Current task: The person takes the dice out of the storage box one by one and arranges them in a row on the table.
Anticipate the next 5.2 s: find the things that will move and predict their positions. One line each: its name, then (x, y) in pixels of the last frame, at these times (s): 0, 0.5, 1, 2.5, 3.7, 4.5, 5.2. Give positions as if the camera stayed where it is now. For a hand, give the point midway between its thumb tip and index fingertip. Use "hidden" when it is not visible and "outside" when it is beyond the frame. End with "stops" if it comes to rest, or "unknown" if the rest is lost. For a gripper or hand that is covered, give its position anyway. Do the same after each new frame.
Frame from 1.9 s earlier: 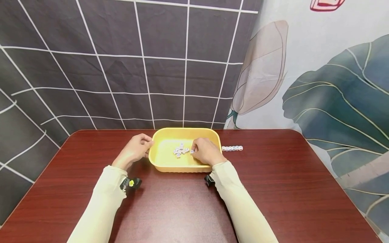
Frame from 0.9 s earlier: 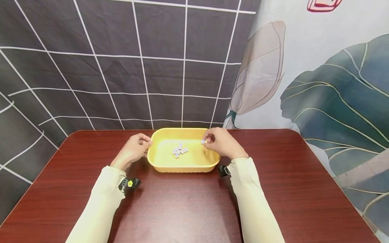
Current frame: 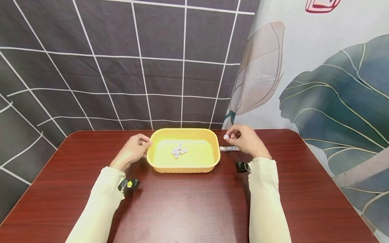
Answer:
small white die: (226, 137) (239, 138) (243, 142) (242, 148) stops
right hand: (230, 140) (242, 140) (247, 145) (243, 139) (218, 137) (206, 141) (193, 146)

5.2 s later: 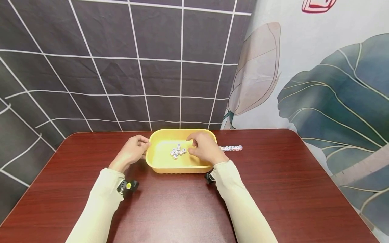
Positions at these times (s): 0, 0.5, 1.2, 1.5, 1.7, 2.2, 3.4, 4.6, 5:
small white die: (184, 151) (184, 151) (185, 151) (185, 154) (186, 154) (188, 150) (197, 143) (216, 136) (229, 135)
right hand: (191, 146) (186, 151) (187, 155) (188, 156) (189, 156) (191, 153) (199, 145) (219, 139) (233, 137)

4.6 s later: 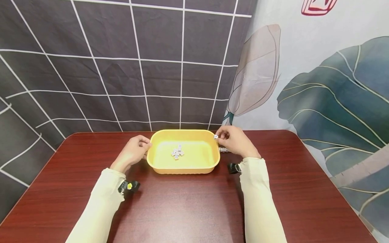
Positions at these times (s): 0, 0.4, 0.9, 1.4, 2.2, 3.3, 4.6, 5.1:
small white die: (216, 137) (229, 136) (241, 138) (246, 143) (245, 148) stops
right hand: (219, 139) (233, 138) (245, 140) (251, 144) (249, 150) (244, 142) (221, 138) (216, 138)

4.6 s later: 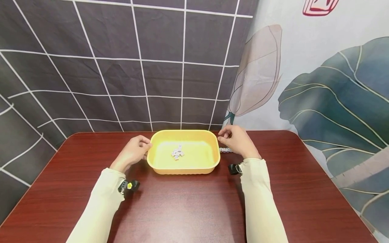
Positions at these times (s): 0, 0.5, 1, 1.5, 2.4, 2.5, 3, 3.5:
right hand: (222, 138) (217, 138) (215, 139) (209, 141) (204, 143) (204, 144) (202, 145) (195, 151)

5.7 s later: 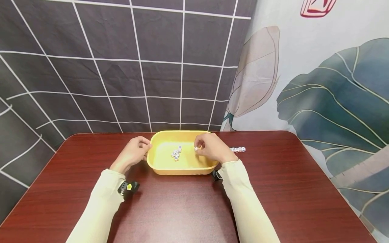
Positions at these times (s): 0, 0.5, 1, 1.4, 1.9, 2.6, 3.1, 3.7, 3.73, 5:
small white die: (196, 148) (201, 145) (206, 142) (210, 141) (214, 139) (221, 138) (234, 137) (246, 141) (247, 142) (247, 148)
right hand: (199, 151) (205, 148) (209, 145) (213, 144) (217, 142) (223, 140) (237, 139) (250, 144) (250, 144) (251, 147)

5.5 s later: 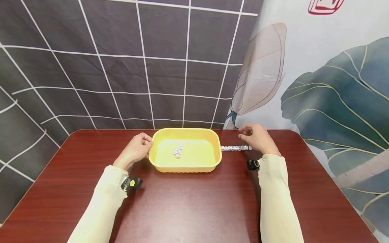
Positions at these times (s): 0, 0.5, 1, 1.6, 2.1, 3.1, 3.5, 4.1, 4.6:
small white die: (178, 153) (178, 153) (178, 153) (178, 153) (178, 153) (185, 156) (187, 152) (198, 144) (206, 141)
right hand: (242, 135) (223, 128) (205, 134) (189, 144) (184, 154) (187, 159) (190, 154) (200, 147) (208, 143)

